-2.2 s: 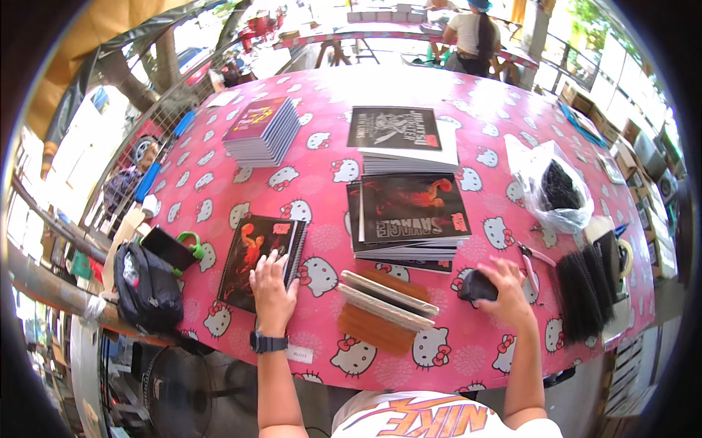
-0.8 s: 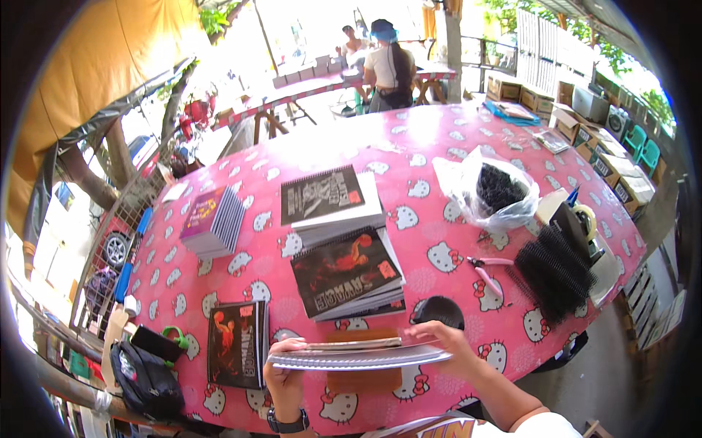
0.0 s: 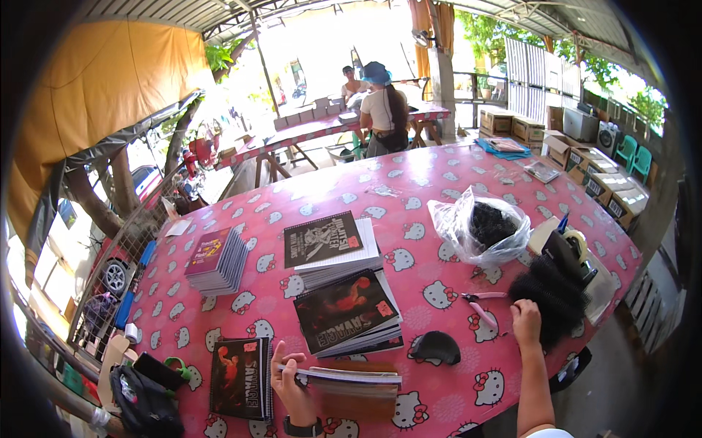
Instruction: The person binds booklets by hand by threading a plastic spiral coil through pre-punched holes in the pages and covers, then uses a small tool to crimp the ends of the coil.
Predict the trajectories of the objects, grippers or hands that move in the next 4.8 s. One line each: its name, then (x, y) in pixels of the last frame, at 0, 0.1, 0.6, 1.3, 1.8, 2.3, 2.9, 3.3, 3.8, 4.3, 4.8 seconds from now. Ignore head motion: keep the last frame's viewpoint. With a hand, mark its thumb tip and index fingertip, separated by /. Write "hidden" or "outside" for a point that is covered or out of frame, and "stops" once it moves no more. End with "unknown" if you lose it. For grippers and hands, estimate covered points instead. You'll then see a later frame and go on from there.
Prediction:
black rubber coil-rolling tool: (434, 347) (434, 347) (434, 347) (434, 347) (434, 347) (434, 347) (434, 347) (430, 355) (414, 350) (423, 352) (407, 361)
black spiral coil: hidden hidden (506, 312) (444, 370) (448, 352) (442, 362) (441, 379) (436, 382) (444, 378) (448, 379) (437, 389)
left hand: (288, 361)/(288, 345) (285, 365)/(290, 350) (417, 384)/(395, 352) (387, 381)/(391, 378) (388, 381)/(391, 377) (388, 381)/(390, 377) (395, 386)/(395, 378) (402, 381)/(400, 379) (402, 381)/(399, 372) (399, 383)/(397, 374) (385, 384)/(373, 371)
right hand: (510, 311)/(514, 308) (515, 303)/(519, 300) (472, 327)/(465, 311) (413, 376)/(403, 369) (411, 375)/(405, 368) (413, 378)/(410, 374) (412, 381)/(398, 350) (448, 384)/(433, 347) (413, 373)/(408, 342) (417, 372)/(420, 344) (426, 366)/(399, 359)

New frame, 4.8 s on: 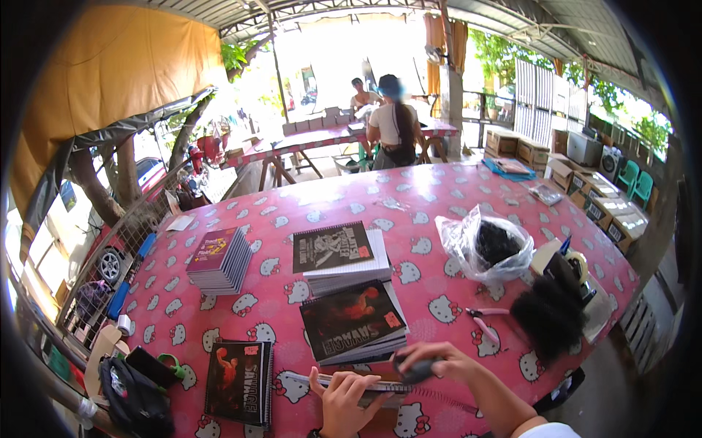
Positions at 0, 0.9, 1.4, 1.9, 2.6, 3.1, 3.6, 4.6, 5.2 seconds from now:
black rubber coil-rolling tool: (415, 369) (389, 362) (390, 367) (376, 366) (361, 356) (343, 350) (450, 330) stops
black Savage booklet: (347, 384) (357, 384) (363, 374) (357, 377) (360, 378) (360, 375) (387, 382) (386, 383) (238, 383)
black spiral coil: (441, 397) (424, 389) (419, 382) (388, 384) (369, 381) (363, 372) (397, 378) (401, 378) (206, 380)
left hand: (390, 392)/(379, 378) (372, 390)/(350, 368) (331, 372)/(313, 352) (326, 372)/(298, 350) (319, 371)/(304, 352) (315, 369)/(303, 351) (347, 376)/(341, 363) (379, 385)/(373, 377) (250, 336)/(248, 331)
right hand: (434, 374)/(406, 367) (395, 370)/(378, 360) (396, 360)/(371, 353) (371, 367)/(354, 358) (351, 359)/(340, 354) (337, 360)/(330, 351) (454, 337)/(459, 313) (410, 383)/(417, 335) (453, 348)/(453, 340)

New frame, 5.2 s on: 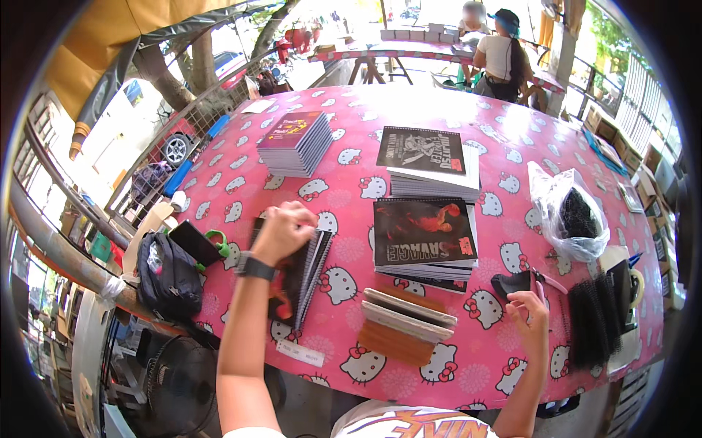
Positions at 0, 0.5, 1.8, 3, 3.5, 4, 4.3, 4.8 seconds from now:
black Savage booklet: (423, 231) (423, 231) (390, 305) (399, 303) (398, 305) (400, 302) (402, 298) (401, 297)
black spiral coil: hidden hidden hidden hidden (552, 315) (565, 319) (545, 323) (494, 328)
left hand: (312, 224)/(311, 218) (364, 231)/(349, 212) (345, 287)/(345, 257) (452, 323)/(452, 302) (447, 329)/(451, 307) (451, 327)/(456, 300) (437, 326)/(449, 312) (444, 323)/(448, 318)
right hand: (511, 306)/(513, 297) (499, 298)/(500, 291) (430, 346)/(439, 308) (562, 306)/(588, 288) (554, 324)/(559, 318) (579, 304)/(580, 303) (522, 320)/(518, 308) (474, 332)/(474, 320)

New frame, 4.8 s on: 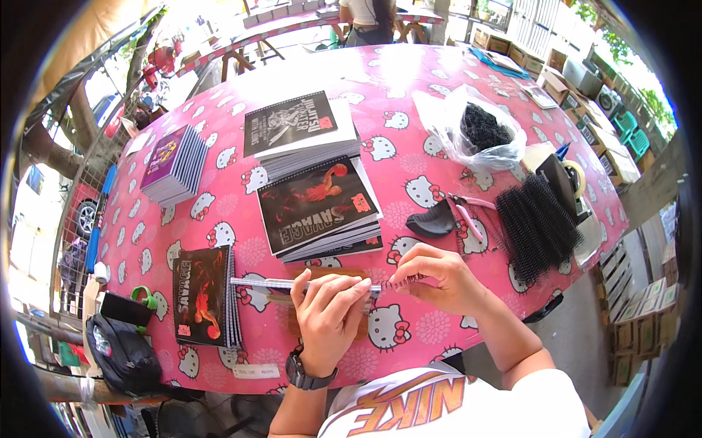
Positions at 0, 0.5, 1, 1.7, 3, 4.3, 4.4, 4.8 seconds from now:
black rubber coil-rolling tool: (432, 221) (432, 221) (429, 219) (413, 263) (411, 262) hidden hidden hidden
black Savage booklet: (305, 285) (309, 285) (307, 286) (305, 286) (308, 287) (356, 292) stops
black spiral coil: (422, 278) (423, 295) (421, 289) (430, 304) (430, 293) (403, 278) (395, 283) (379, 290)
left hand: (365, 293)/(366, 287) (374, 296)/(375, 285) (384, 294)/(379, 283) (383, 299)/(380, 288) (368, 297)/(353, 285) (321, 293)/(291, 258) (320, 292)/(290, 259) (307, 289)/(284, 269)
right hand: (402, 289)/(395, 278) (401, 294)/(390, 284) (420, 235)/(447, 195) (406, 289)/(417, 246) (434, 275)/(391, 266) (329, 271)/(334, 262) (324, 274)/(329, 264) (307, 281)/(305, 272)

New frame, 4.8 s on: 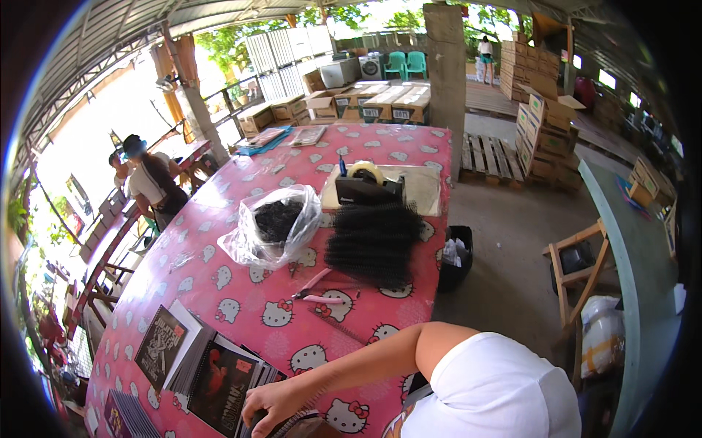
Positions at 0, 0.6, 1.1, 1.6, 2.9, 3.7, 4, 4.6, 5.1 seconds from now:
black rubber coil-rolling tool: hidden (252, 430) outside outside (280, 341) stops
black Savage booklet: (296, 423) (275, 437) (280, 423) (282, 422) (287, 418) outside outside outside outside
black Savage booklet: (223, 387) (223, 387) (223, 387) (223, 387) (223, 387) (223, 387) (223, 390) (227, 422) outside
black spiral coil: (307, 405) (302, 408) (285, 415) (285, 422) (278, 418) outside outside outside outside
left hand: outside outside outside outside (277, 431)/(261, 431) outside outside outside outside
right hand: outside/(256, 437) (265, 431)/(256, 424) (250, 435)/(243, 432) outside/(233, 434) (283, 429)/(269, 417) (241, 339)/(243, 333) (248, 353)/(252, 346) (279, 369)/(275, 361) (325, 388)/(315, 387)

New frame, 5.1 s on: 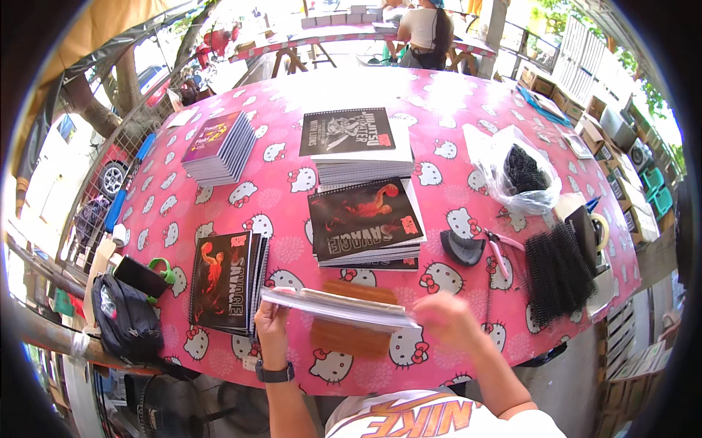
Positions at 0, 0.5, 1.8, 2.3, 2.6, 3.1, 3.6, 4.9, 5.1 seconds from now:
black rubber coil-rolling tool: (462, 247) (462, 247) (462, 247) (467, 246) (460, 249) (436, 291) (426, 295) (405, 290) (395, 277)
black Savage booklet: (340, 308) (347, 306) (343, 301) (339, 302) (341, 299) (346, 295) (343, 295) (347, 301) (352, 299)
black spiral coil: hidden hidden (448, 321) (456, 329) (455, 324) (458, 330) (461, 332) (439, 323) (432, 318)
left hand: (287, 300)/(287, 289) (285, 293)/(263, 270) (403, 317)/(406, 309) (414, 325)/(411, 313) (414, 319)/(408, 313) (412, 319)/(410, 307) (405, 318)/(403, 305) (366, 311)/(348, 275) (368, 311)/(344, 269)
right hand: (433, 311)/(431, 303) (520, 263)/(521, 248) (423, 327)/(412, 307) (456, 252)/(487, 234) (448, 258)/(472, 238) (468, 295)/(426, 287) (458, 310)/(413, 290) (411, 304)/(394, 287) (410, 299)/(392, 285)

